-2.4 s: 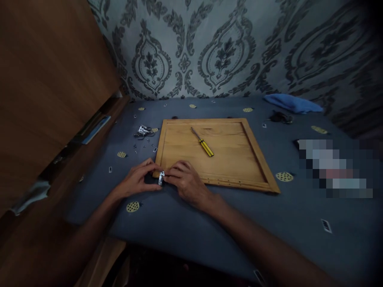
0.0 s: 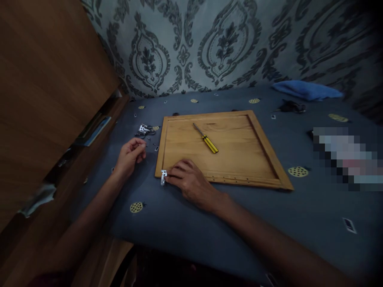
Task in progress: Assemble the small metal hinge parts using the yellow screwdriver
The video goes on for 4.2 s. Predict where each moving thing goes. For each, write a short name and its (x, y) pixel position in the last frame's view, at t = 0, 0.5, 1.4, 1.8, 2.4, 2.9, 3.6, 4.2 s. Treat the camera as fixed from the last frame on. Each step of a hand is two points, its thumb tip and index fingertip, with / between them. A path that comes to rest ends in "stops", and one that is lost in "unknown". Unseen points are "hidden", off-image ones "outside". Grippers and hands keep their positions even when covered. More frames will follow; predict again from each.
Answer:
left hand: (148, 144)/(144, 145) (150, 146)/(149, 150) (137, 149)/(137, 152) (137, 152)/(139, 152) (137, 154)/(137, 155) (137, 153)/(137, 155) (156, 154)/(154, 156) (162, 157)/(156, 158)

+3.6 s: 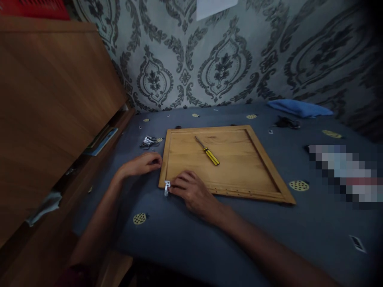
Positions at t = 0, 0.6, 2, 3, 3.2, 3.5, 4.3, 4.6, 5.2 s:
left hand: (161, 165)/(159, 167) (166, 169)/(161, 169) (173, 178)/(168, 180) (172, 180)/(169, 182) (172, 180)/(168, 181) (173, 180)/(168, 181) (166, 200)/(170, 180) (170, 203)/(171, 181) (171, 201)/(170, 182)

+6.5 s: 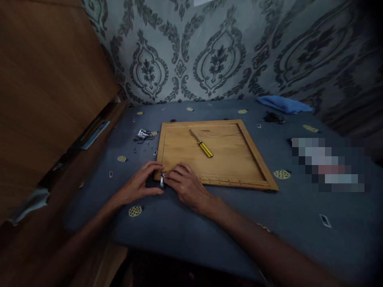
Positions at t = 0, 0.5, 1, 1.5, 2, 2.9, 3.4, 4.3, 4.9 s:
yellow and black screwdriver: (202, 145) (202, 145) (202, 145) (202, 145) (202, 145) (202, 146) (210, 131) (163, 154) (163, 155)
left hand: (163, 191)/(164, 171) (154, 196)/(163, 178) (157, 196)/(166, 178) (158, 193)/(166, 178) (158, 189)/(166, 178) (161, 189)/(165, 179) stops
right hand: (170, 181)/(162, 183) (171, 180)/(161, 183) (172, 179)/(162, 183) (171, 179)/(162, 183) (171, 179)/(162, 183) (203, 151)/(201, 140) (210, 119)/(216, 118) (159, 144)/(167, 148) (158, 147)/(165, 150)

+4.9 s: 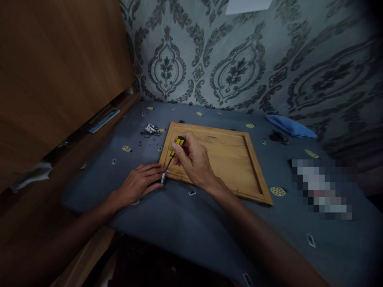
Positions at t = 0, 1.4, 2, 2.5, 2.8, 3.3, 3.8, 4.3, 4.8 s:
yellow and black screwdriver: (175, 151) (173, 152) (171, 153) (173, 153) (171, 156) stops
right hand: (171, 142)/(176, 146) (165, 152)/(163, 145) (162, 153)/(159, 148) (162, 154)/(163, 151) (158, 156)/(166, 157) (159, 156)/(168, 157) (159, 155)/(169, 155) (159, 156)/(169, 158) (159, 157)/(171, 158)

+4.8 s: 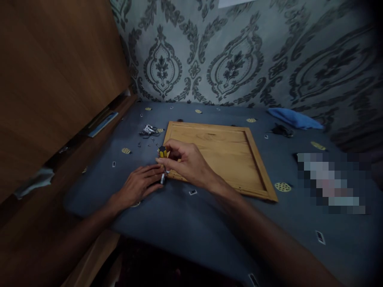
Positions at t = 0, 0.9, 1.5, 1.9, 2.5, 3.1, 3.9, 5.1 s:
yellow and black screwdriver: (163, 156) (165, 154) (169, 149) (168, 151) stops
right hand: (155, 158)/(167, 159) (158, 155)/(172, 158) (160, 151)/(173, 152) (161, 153)/(173, 155) (160, 156)/(169, 157) (161, 156)/(168, 159) (161, 157)/(169, 155) (159, 155)/(170, 156)

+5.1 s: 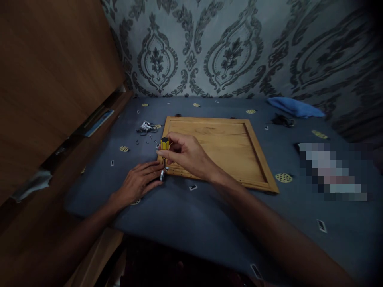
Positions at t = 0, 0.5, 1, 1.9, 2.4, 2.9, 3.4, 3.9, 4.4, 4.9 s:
right hand: (156, 151)/(168, 152) (155, 152)/(167, 152) (155, 151)/(168, 156) (154, 143)/(174, 149) (153, 146)/(170, 151) (156, 153)/(170, 157) (164, 147)/(152, 131) (152, 151)/(165, 147) (154, 151)/(163, 148) (160, 151)/(154, 146)

